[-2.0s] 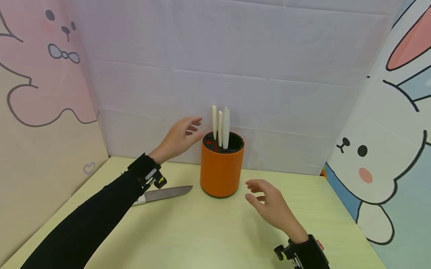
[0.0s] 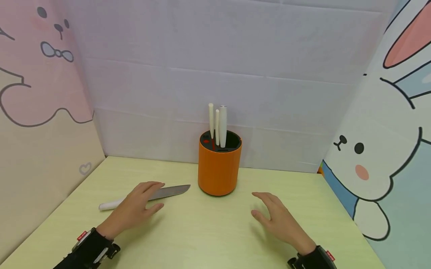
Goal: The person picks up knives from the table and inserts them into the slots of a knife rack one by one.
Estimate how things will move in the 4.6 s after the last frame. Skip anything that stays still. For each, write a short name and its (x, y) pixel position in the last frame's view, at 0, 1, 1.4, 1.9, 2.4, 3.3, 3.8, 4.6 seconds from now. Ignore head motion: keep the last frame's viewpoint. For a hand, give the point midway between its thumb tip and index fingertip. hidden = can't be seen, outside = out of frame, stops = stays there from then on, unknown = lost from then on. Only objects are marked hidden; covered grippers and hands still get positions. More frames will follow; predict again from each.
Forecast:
large kitchen knife with white handle: (145, 196) (145, 196) (145, 197) (151, 204) (172, 209) (221, 212) (236, 216) (240, 218)
left hand: (163, 195) (130, 204) (129, 205) (136, 212) (155, 215) (205, 215) (221, 219) (225, 221)
right hand: (251, 203) (250, 204) (250, 204) (249, 206) (244, 209) (240, 211) stops

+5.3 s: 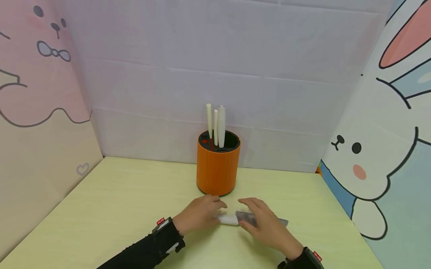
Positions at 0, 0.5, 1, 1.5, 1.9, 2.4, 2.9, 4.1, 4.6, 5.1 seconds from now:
large kitchen knife with white handle: (238, 218) (238, 218) (238, 218) (238, 218) (239, 219) (240, 219) (241, 210) (239, 191) (233, 193) (231, 195)
left hand: (222, 216) (206, 201) (193, 196) (192, 197) (191, 197) (191, 197) (192, 198) stops
right hand: (238, 212) (234, 210) (223, 210) (219, 219) (220, 219) (221, 219) (223, 206) (234, 179) (234, 175) (232, 176)

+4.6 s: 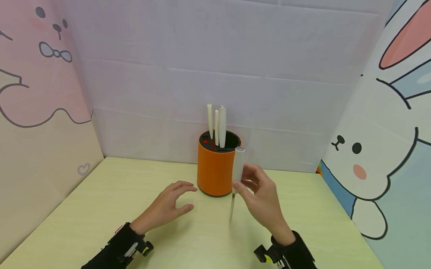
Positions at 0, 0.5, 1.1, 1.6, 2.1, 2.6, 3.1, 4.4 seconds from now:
large kitchen knife with white handle: (234, 193) (232, 195) (231, 196) (231, 197) (231, 197) (232, 196) (231, 196) (222, 149)
left hand: (194, 199) (196, 198) (213, 172) (235, 150) (241, 153) (242, 156) (242, 156) (231, 97)
right hand: (235, 175) (233, 176) (233, 176) (232, 177) (233, 177) (234, 177) (234, 176) (241, 185)

